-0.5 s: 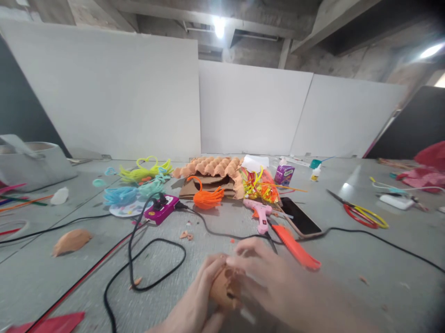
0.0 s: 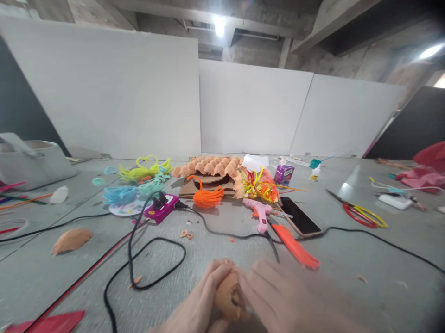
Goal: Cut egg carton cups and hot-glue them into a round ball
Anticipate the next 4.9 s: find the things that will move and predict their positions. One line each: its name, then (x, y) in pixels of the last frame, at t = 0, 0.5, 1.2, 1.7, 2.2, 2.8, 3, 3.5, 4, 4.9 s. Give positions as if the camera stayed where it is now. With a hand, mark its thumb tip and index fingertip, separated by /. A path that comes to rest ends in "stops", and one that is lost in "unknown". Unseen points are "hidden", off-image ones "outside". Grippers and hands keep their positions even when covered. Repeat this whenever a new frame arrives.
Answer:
peach egg carton ball: (229, 295) (233, 300) (234, 301) (226, 283) (223, 285) (219, 277) (223, 273) stops
left hand: (216, 317)/(238, 272) (213, 323)/(238, 275) (224, 325)/(242, 276) (220, 300)/(229, 265) (226, 308)/(231, 270) (216, 293)/(224, 257) (208, 294)/(230, 260) (224, 294)/(225, 254) (221, 293)/(230, 264) (226, 299)/(222, 249)
right hand: (250, 287)/(243, 298) (249, 294)/(239, 288) (253, 294)/(249, 301) (243, 281)/(230, 266) (240, 289)/(225, 271) (240, 282)/(228, 261) (240, 274)/(233, 267) (245, 283)/(234, 274) (232, 290)/(233, 283) (233, 283)/(235, 276)

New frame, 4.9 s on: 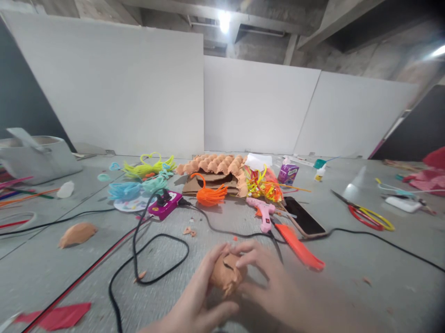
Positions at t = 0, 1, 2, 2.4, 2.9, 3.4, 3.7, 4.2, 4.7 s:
peach egg carton ball: (227, 274) (228, 279) (229, 273) (226, 274) (224, 271) (233, 288) (238, 299) stops
left hand: (229, 296)/(226, 246) (228, 299)/(236, 260) (215, 283)/(232, 274) (224, 295)/(235, 283) (218, 291)/(236, 289) (224, 307)/(232, 291) (233, 325)/(234, 299) (233, 318)/(231, 292) (225, 312)/(240, 302)
right hand: (237, 281)/(239, 274) (243, 287)/(234, 287) (246, 279)/(239, 270) (254, 286)/(236, 271) (255, 285)/(236, 278) (243, 287)/(239, 290) (241, 295)/(250, 302) (241, 294)/(247, 296) (237, 288)/(248, 288)

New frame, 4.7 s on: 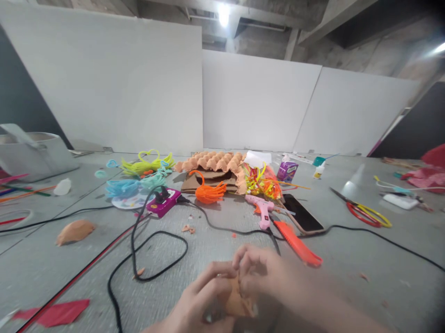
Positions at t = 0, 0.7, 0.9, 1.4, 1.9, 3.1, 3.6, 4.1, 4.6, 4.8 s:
peach egg carton ball: (236, 294) (228, 274) (228, 274) (230, 279) (231, 277) (230, 269) (229, 270) (228, 270) stops
left hand: (223, 308)/(238, 299) (218, 290)/(227, 266) (219, 288)/(227, 269) (223, 292)/(230, 279) (224, 297)/(233, 274) (227, 292)/(227, 252) (226, 287)/(224, 249) (231, 288)/(227, 250) (232, 289)/(227, 254) (232, 294)/(228, 252)
right hand: (235, 285)/(246, 285) (233, 288)/(232, 264) (232, 287)/(231, 272) (235, 293)/(227, 275) (236, 288)/(230, 271) (238, 279)/(229, 254) (237, 271)/(233, 259) (242, 280)/(242, 268) (244, 283)/(243, 272) (242, 286)/(242, 274)

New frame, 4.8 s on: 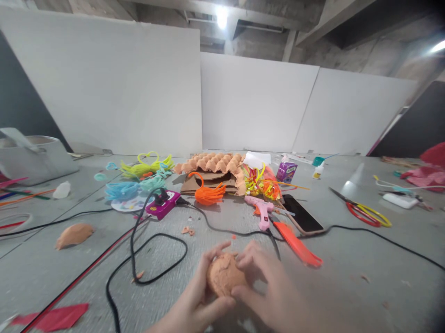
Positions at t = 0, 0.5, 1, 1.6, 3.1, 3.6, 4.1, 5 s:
peach egg carton ball: (227, 276) (224, 276) (223, 277) (227, 290) (234, 307) (234, 307) (222, 281) (213, 260)
left hand: (232, 296)/(227, 254) (232, 299)/(229, 262) (236, 308)/(233, 259) (233, 313)/(238, 278) outside/(244, 298) outside/(240, 298) (235, 300)/(231, 270) (223, 271)/(221, 249)
right hand: (242, 288)/(241, 277) (241, 291)/(239, 278) (237, 289)/(237, 277) (242, 267)/(226, 262) (240, 289)/(240, 298) (238, 297)/(233, 295) (236, 290)/(214, 269) (258, 212)/(261, 212)

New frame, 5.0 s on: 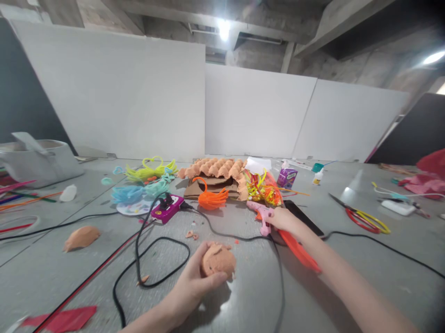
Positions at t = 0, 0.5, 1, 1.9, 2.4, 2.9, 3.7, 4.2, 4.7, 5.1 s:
peach egg carton ball: (219, 263) (220, 264) (221, 274) (220, 265) (221, 269) (223, 268) (223, 261) (221, 260) (202, 234) (210, 239)
left hand: (229, 273)/(227, 253) (230, 278)/(228, 254) (232, 294)/(230, 263) (221, 259)/(230, 249) (229, 258)/(233, 258) (229, 259)/(233, 256) (224, 243)/(232, 247) (226, 245)/(229, 244) (208, 225)/(209, 229) (221, 244)/(217, 230)

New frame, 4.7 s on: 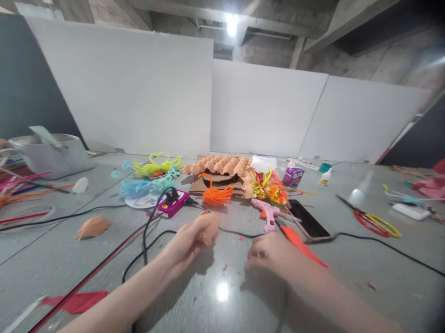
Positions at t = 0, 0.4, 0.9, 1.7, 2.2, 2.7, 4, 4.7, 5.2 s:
peach egg carton ball: (208, 228) (215, 233) (228, 253) (228, 258) (230, 253) (229, 258) (237, 262) (234, 258) (231, 257)
left hand: (214, 219)/(215, 224) (226, 238)/(222, 225) (232, 270)/(238, 242) (231, 270)/(242, 243) (235, 271)/(238, 240) (238, 259)/(247, 254) (243, 290)/(240, 241) (240, 286)/(238, 244) (237, 283)/(237, 251)
right hand: (246, 264)/(248, 260) (245, 242)/(242, 227) (241, 267)/(236, 240) (239, 274)/(237, 251) (241, 251)/(238, 243) (239, 247)/(244, 260) (246, 269)/(240, 264) (243, 269)/(241, 255) (250, 266)/(238, 265)

